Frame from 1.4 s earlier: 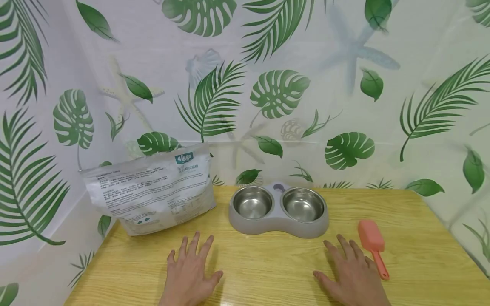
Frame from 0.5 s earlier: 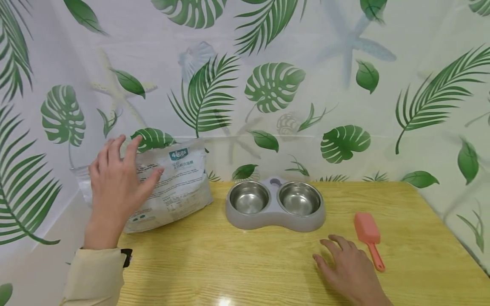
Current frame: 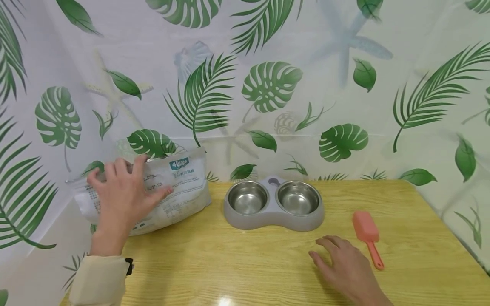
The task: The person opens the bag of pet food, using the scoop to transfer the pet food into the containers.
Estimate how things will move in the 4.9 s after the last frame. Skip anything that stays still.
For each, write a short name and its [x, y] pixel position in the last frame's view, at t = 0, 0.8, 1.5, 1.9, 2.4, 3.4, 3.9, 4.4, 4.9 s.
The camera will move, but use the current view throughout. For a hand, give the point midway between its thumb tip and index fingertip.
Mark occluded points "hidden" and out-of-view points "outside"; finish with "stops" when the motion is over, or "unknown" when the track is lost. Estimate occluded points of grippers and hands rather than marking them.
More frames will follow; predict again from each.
teal and white pet food bag: [149, 194] [165, 217] [177, 223] [183, 228] stops
left hand: [174, 172] [197, 215] [221, 227] [212, 268] [221, 269] [221, 265] [225, 264] [221, 258] [217, 253]
right hand: [314, 240] [271, 227] [241, 220] [252, 224] [247, 244] [241, 244] [243, 245] [244, 247] [244, 250]

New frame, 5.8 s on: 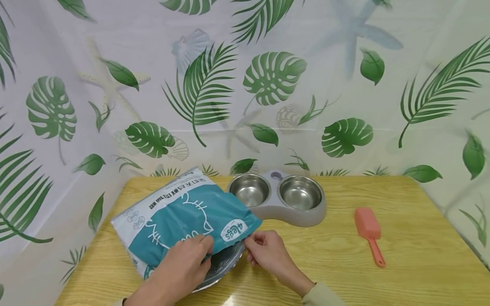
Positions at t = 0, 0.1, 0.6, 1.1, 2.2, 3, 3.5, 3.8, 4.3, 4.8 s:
pink plastic scoop: [368, 228] [368, 228] [368, 228] [368, 228] [368, 228] [368, 228] [368, 228] [365, 224] [365, 227] [330, 234]
left hand: [221, 250] [220, 248] [215, 239] [213, 234] [197, 200] [192, 199] stops
right hand: [252, 238] [252, 239] [253, 242] [252, 243] [251, 238] [262, 240] [339, 225] [366, 233] [370, 241] unknown

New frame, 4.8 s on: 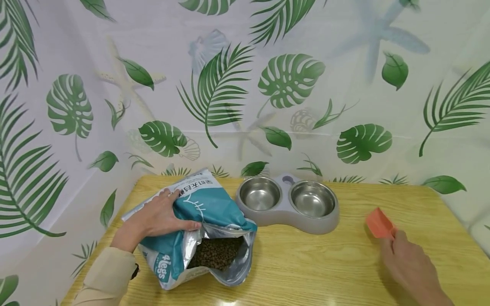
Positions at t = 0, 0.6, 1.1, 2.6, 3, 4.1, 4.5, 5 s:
pink plastic scoop: [346, 245] [285, 255] [246, 269] [230, 264] [229, 264] [272, 200] [271, 197] [269, 192]

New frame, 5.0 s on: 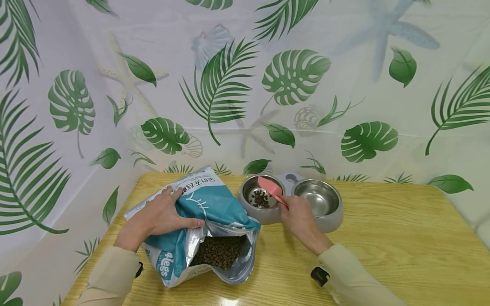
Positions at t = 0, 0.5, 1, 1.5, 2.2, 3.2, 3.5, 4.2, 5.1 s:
pink plastic scoop: [273, 190] [280, 189] [274, 204] [255, 254] [244, 257] [232, 259] [230, 259] [229, 257] [260, 209]
right hand: [283, 201] [289, 198] [292, 217] [282, 252] [259, 259] [249, 263] [247, 260] [252, 260] [277, 217]

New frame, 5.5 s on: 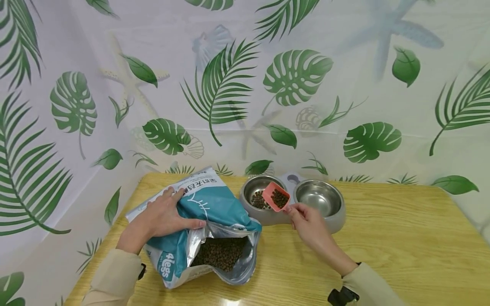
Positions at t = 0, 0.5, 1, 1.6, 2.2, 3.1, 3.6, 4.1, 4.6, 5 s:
pink plastic scoop: [278, 198] [281, 192] [282, 190] [279, 189] [277, 186] [274, 222] [255, 259] [241, 267] [236, 266] [230, 260]
right hand: [290, 205] [291, 200] [291, 200] [288, 199] [288, 196] [293, 233] [281, 261] [260, 271] [252, 267] [245, 263]

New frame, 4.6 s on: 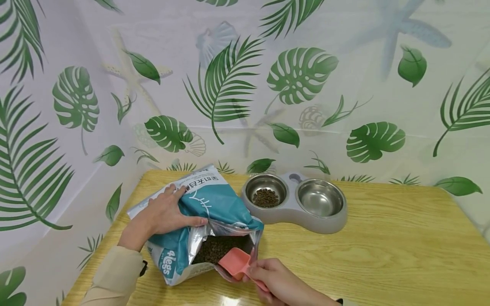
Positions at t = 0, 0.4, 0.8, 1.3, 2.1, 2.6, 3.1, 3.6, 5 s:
pink plastic scoop: [237, 264] [231, 258] [230, 258] [234, 258] [251, 221] [270, 203] [281, 191] [279, 184] [263, 237]
right hand: [253, 266] [246, 262] [249, 263] [256, 264] [273, 231] [286, 212] [293, 197] [289, 190] [288, 237]

